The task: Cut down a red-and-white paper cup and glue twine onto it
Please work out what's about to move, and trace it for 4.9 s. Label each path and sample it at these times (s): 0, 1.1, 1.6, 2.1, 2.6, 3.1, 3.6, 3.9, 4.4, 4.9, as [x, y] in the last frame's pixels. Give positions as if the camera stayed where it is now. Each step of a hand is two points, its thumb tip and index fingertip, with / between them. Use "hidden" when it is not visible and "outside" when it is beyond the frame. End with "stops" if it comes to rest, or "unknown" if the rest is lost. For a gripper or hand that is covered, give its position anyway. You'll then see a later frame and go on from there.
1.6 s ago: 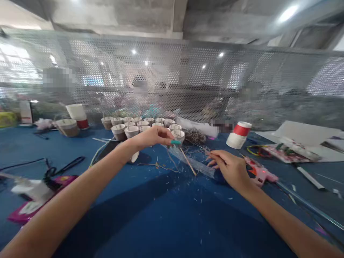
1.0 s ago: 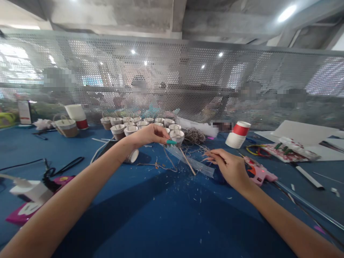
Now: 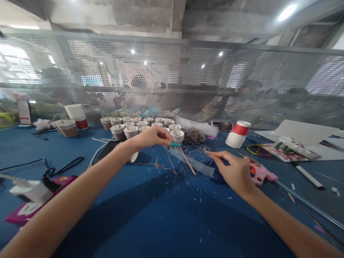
thin brown twine strand: [190, 145] [193, 147] [190, 146] [190, 145] [189, 149] [184, 146] [178, 137] [178, 138] [179, 142] [179, 141]
left hand: [173, 145]/[172, 143] [179, 149]/[184, 142] [176, 147]/[177, 142] [172, 145]/[172, 143] [183, 147]/[184, 144] [182, 144]/[181, 143] [170, 136]/[170, 133] [170, 138]/[170, 135] [171, 136]/[172, 134] [169, 135]/[170, 132]
right hand: [212, 155]/[209, 156] [210, 157]/[212, 163] [210, 157]/[206, 160] [212, 157]/[208, 161] [203, 159]/[198, 160] [187, 148]/[184, 150] [189, 138]/[188, 138] [187, 142]/[188, 143] [187, 149]/[186, 152] [189, 148]/[188, 152]

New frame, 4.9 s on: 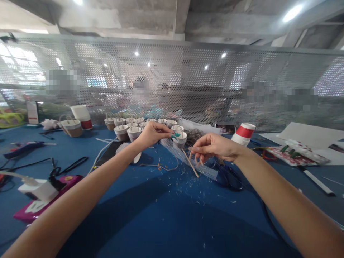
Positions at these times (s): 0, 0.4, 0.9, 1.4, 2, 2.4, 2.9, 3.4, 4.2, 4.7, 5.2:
thin brown twine strand: [182, 143] [182, 140] [183, 139] [183, 140] [182, 140] [181, 141] [180, 142] [184, 149] [184, 154] [187, 155] [188, 155]
left hand: [173, 136]/[173, 133] [173, 137]/[172, 134] [175, 138]/[173, 135] [178, 140]/[176, 137] [179, 140]/[176, 137] [181, 137]/[178, 136] [180, 137]/[179, 135] [177, 144]/[174, 143] [178, 151]/[175, 151] stops
right hand: [193, 150]/[192, 154] [194, 145]/[193, 147] [192, 142]/[193, 141] [190, 142]/[191, 142] [190, 141]/[193, 141] [189, 143]/[192, 142] [186, 145]/[191, 144] [198, 154]/[197, 157] [200, 157]/[197, 160] [202, 160]/[203, 163] [204, 160]/[200, 163]

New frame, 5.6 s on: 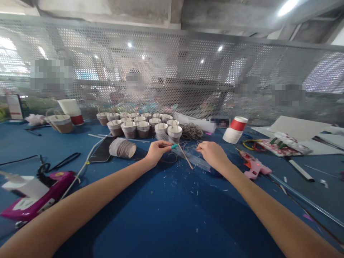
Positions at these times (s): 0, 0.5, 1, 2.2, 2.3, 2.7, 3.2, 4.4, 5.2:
left hand: [175, 147]/[172, 145] [173, 146]/[171, 145] [174, 148]/[172, 141] [171, 145]/[166, 139] [171, 145]/[166, 139] [170, 143]/[165, 138] [171, 144]/[167, 137] [173, 145]/[168, 141] [172, 145]/[169, 139]

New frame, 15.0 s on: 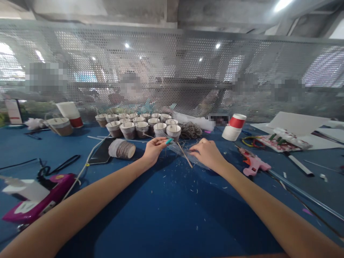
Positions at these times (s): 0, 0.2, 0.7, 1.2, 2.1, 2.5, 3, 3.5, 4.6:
right hand: [192, 151]/[189, 152] [192, 151]/[192, 154] [192, 153]/[194, 155] [193, 152]/[190, 154] [191, 151]/[190, 155] [191, 154]/[193, 158] [190, 152]/[189, 154] [191, 154]/[193, 157] [189, 154]/[193, 156]

